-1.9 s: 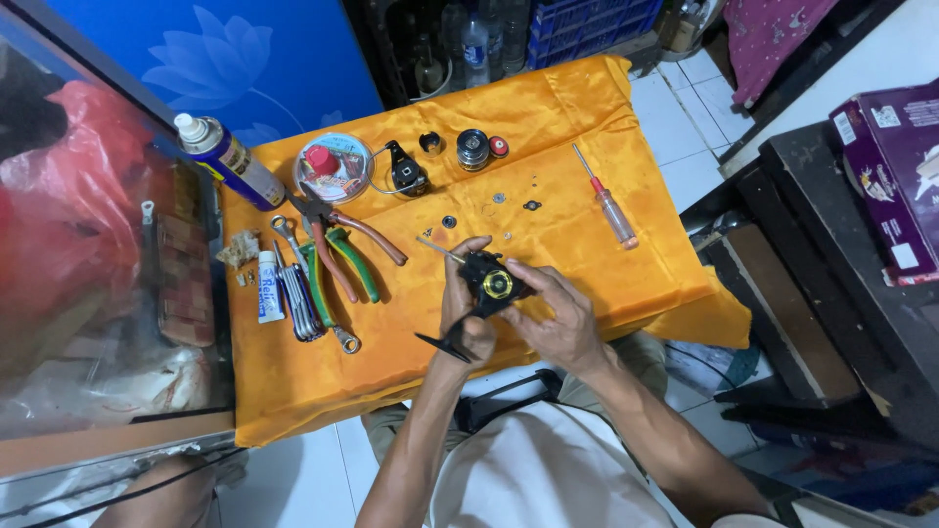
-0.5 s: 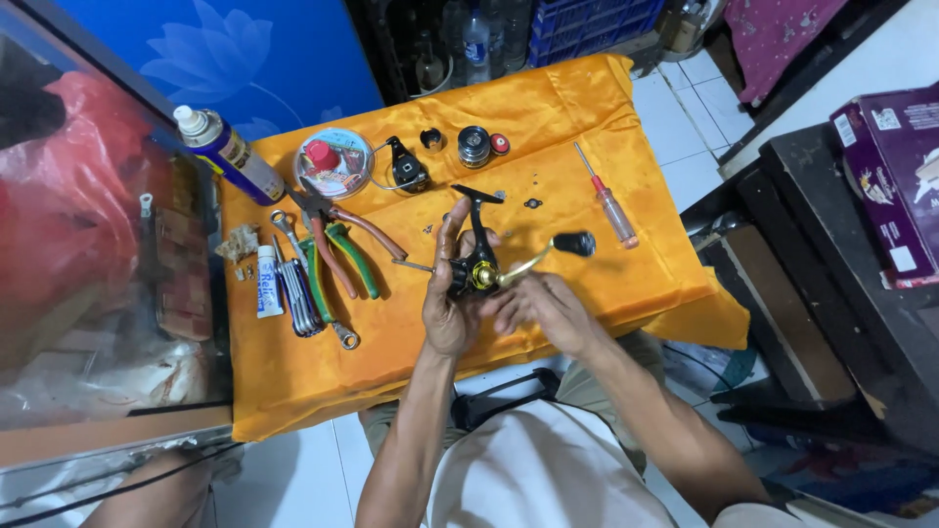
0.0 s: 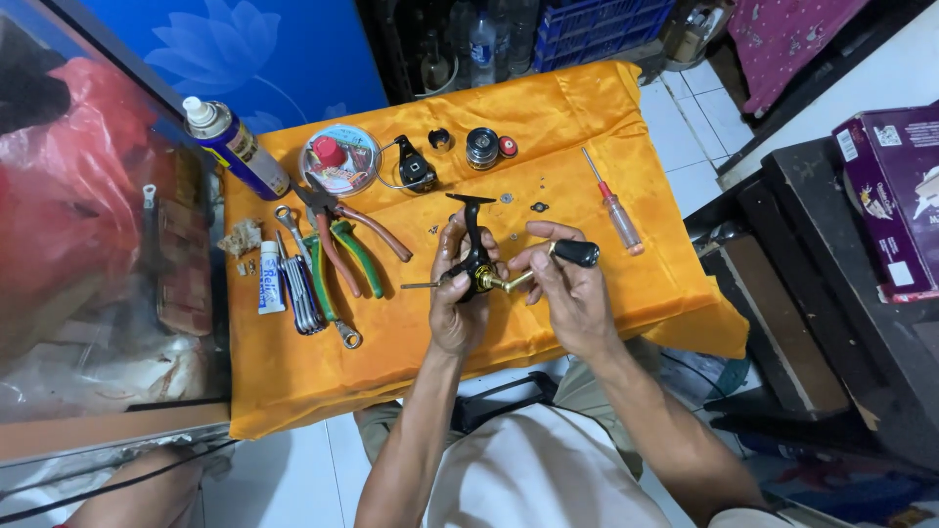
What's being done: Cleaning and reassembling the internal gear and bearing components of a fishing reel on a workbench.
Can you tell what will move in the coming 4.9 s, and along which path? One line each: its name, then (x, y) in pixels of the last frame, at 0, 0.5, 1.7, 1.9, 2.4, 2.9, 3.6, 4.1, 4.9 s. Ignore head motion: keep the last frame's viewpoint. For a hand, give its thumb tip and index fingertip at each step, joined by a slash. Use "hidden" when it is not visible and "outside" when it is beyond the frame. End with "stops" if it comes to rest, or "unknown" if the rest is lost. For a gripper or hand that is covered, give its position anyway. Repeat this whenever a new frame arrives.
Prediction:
gold crank handle with black knob: (537, 267) (544, 265) (494, 332) (493, 333) (501, 333) (517, 332) (517, 329) (518, 314) (520, 308)
left hand: (464, 281)/(466, 213) (493, 288)/(473, 222) (446, 277)/(450, 225) (448, 282)/(451, 226) (456, 286)/(452, 226) (479, 298)/(476, 230) (469, 263)/(485, 217) (372, 299)/(478, 216) (400, 301)/(497, 217)
right hand: (539, 257)/(530, 227) (515, 270)/(514, 232) (472, 367)/(477, 326) (470, 373)/(481, 332) (476, 378)/(491, 335) (500, 373)/(509, 336) (500, 343)/(497, 345) (523, 338)/(517, 328) (512, 327)/(516, 296)

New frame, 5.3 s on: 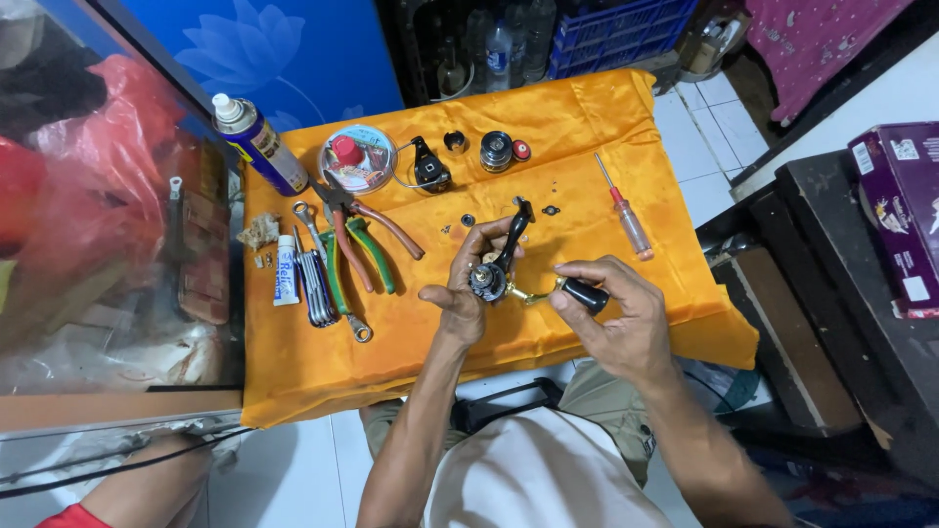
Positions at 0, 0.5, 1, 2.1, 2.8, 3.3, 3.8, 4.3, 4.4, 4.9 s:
black fishing reel body: (490, 279) (483, 271) (487, 268) (483, 274) (526, 258) (535, 250) (495, 256) (469, 280) stops
gold crank handle with black knob: (544, 295) (540, 299) (520, 322) (541, 306) (577, 230) (562, 219) (552, 236) (539, 277) (537, 283) (532, 289)
left hand: (415, 301)/(511, 222) (396, 260)/(515, 224) (405, 245)/(516, 222) (461, 242)/(507, 232) (500, 243)/(540, 232) (507, 237)/(540, 242) (463, 230)/(513, 223) (452, 257)/(476, 259) (448, 260)/(472, 264) (451, 262)/(476, 269)
right hand: (548, 290)/(555, 270) (559, 304)/(563, 295) (504, 356)/(521, 354) (544, 319)/(549, 320) (601, 218)/(579, 228) (580, 207)/(568, 208) (571, 239)/(562, 230) (571, 264)/(531, 265) (574, 275)/(529, 274) (563, 284)/(530, 286)

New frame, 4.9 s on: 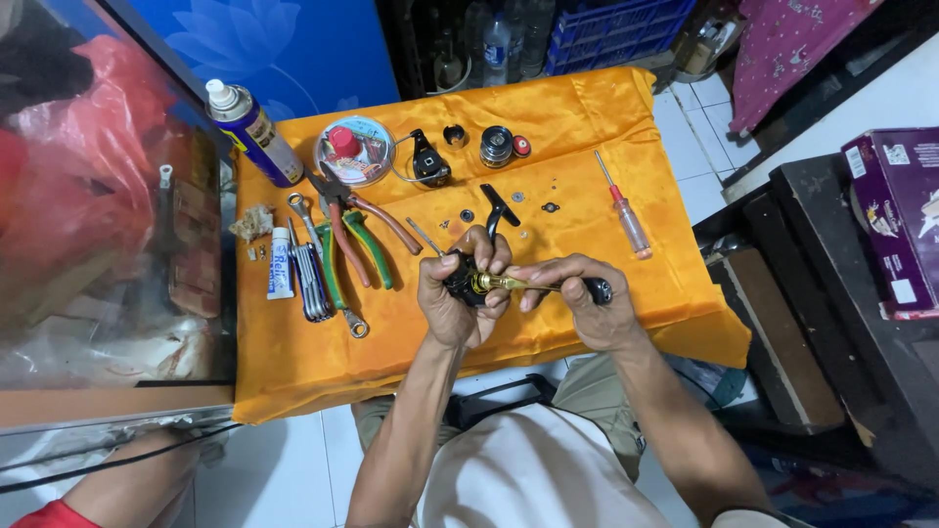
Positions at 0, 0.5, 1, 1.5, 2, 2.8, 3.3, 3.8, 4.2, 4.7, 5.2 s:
black fishing reel body: (469, 280) (497, 295) (507, 291) (511, 294) (508, 283) (507, 284) (507, 286) (490, 281) (490, 283) (497, 278) (488, 275)
gold crank handle with black knob: (537, 285) (558, 288) (562, 288) (570, 287) (563, 260) (564, 252) (564, 253) (540, 258) stops
left hand: (455, 256)/(479, 263) (487, 264)/(513, 279) (479, 245)/(514, 269) (479, 252)/(500, 287) (498, 257)/(510, 289) (498, 264)/(511, 293) (490, 260)/(508, 292) (464, 244)/(483, 280) (459, 248)/(482, 282) (463, 244)/(488, 278) (460, 238)/(481, 271)
right hand: (569, 280)/(534, 281) (591, 244)/(552, 250) (600, 245)/(570, 246) (605, 242)/(576, 244) (586, 218)/(561, 208) (582, 209)/(552, 210) (581, 215)/(551, 209) (524, 280)/(527, 237) (526, 276)/(532, 235) (535, 275)/(539, 247) (537, 226)/(550, 201)

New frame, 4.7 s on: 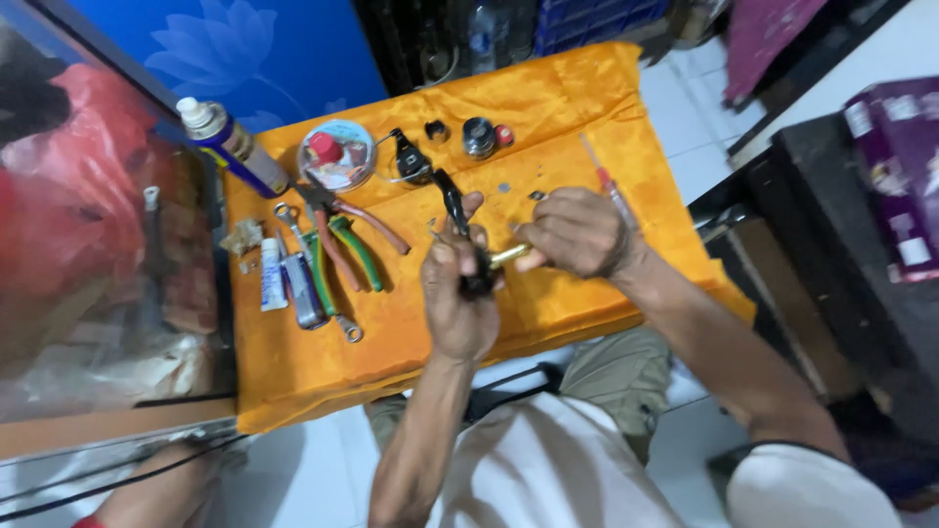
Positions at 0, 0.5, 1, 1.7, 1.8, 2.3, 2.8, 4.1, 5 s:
black fishing reel body: (474, 273) (467, 271) (450, 284) (455, 281) (462, 281) (468, 285) (451, 279) (442, 270) (442, 270)
gold crank handle with black knob: (524, 246) (518, 243) (516, 271) (518, 277) (518, 291) (527, 262) (517, 255) (498, 282) (521, 262)
left hand: (436, 242)/(466, 274) (434, 236)/(460, 267) (413, 247)/(438, 274) (424, 250)/(449, 277) (439, 240)/(460, 265) (445, 247)/(463, 276) (417, 245)/(440, 270) (403, 236)/(431, 256) (408, 236)/(436, 257)
right hand: (515, 267)/(519, 238) (512, 217)/(523, 191) (542, 273)/(549, 267) (539, 289)/(542, 285) (527, 326)/(528, 314) (538, 236)/(540, 228) (533, 235)/(538, 233) (502, 335)/(487, 266) (516, 262)/(513, 244)

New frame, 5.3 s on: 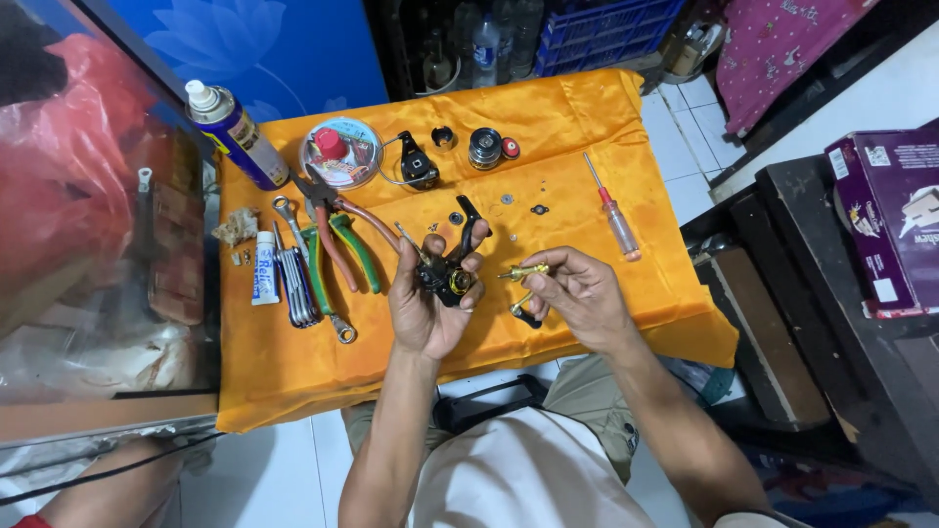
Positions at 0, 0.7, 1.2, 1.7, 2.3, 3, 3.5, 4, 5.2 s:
black fishing reel body: (446, 277) (454, 282) (456, 290) (458, 286) (468, 287) (441, 282) (444, 288) (435, 288) (435, 279)
gold crank handle with black knob: (531, 286) (531, 306) (522, 318) (529, 314) (541, 297) (527, 306) (500, 309) (491, 313) (524, 312)
crumpled stained white tissue: hidden hidden hidden hidden hidden (474, 289) (484, 306) stops
left hand: (404, 242)/(437, 250) (411, 234)/(482, 234) (415, 239)/(483, 247) (411, 240)/(481, 244) (415, 246)/(491, 247) (383, 260)/(449, 244) (385, 267)/(451, 249) (378, 269)/(438, 255) (382, 260)/(434, 254)
right hand: (529, 279)/(522, 263) (529, 300)/(523, 281) (516, 322)/(513, 300) (525, 314)/(519, 294) (557, 273)/(541, 264) (523, 295)/(517, 276) (498, 310)/(490, 306) (506, 323)/(497, 313) (519, 320)/(518, 298)

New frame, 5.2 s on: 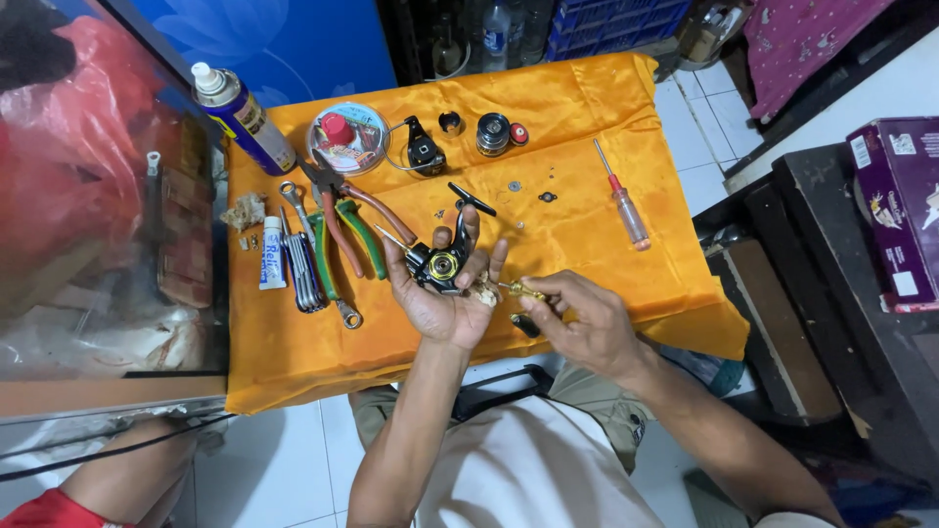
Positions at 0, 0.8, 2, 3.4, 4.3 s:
black fishing reel body: (440, 265) (467, 275) (471, 281) (426, 256) (470, 263)
gold crank handle with black knob: (530, 299) (527, 297) hidden (533, 327) (569, 126)
crumpled stained white tissue: (484, 290) (503, 288) (505, 294) (464, 275) (499, 282)
left hand: (388, 245)/(439, 239) (408, 247)/(470, 257) (418, 248)/(476, 263) (368, 236)/(425, 227) (417, 235)/(478, 230)
right hand: (524, 308)/(523, 285) (520, 302)/(516, 282) (525, 319)/(523, 308) (525, 303)/(520, 301) (568, 102)/(572, 99)

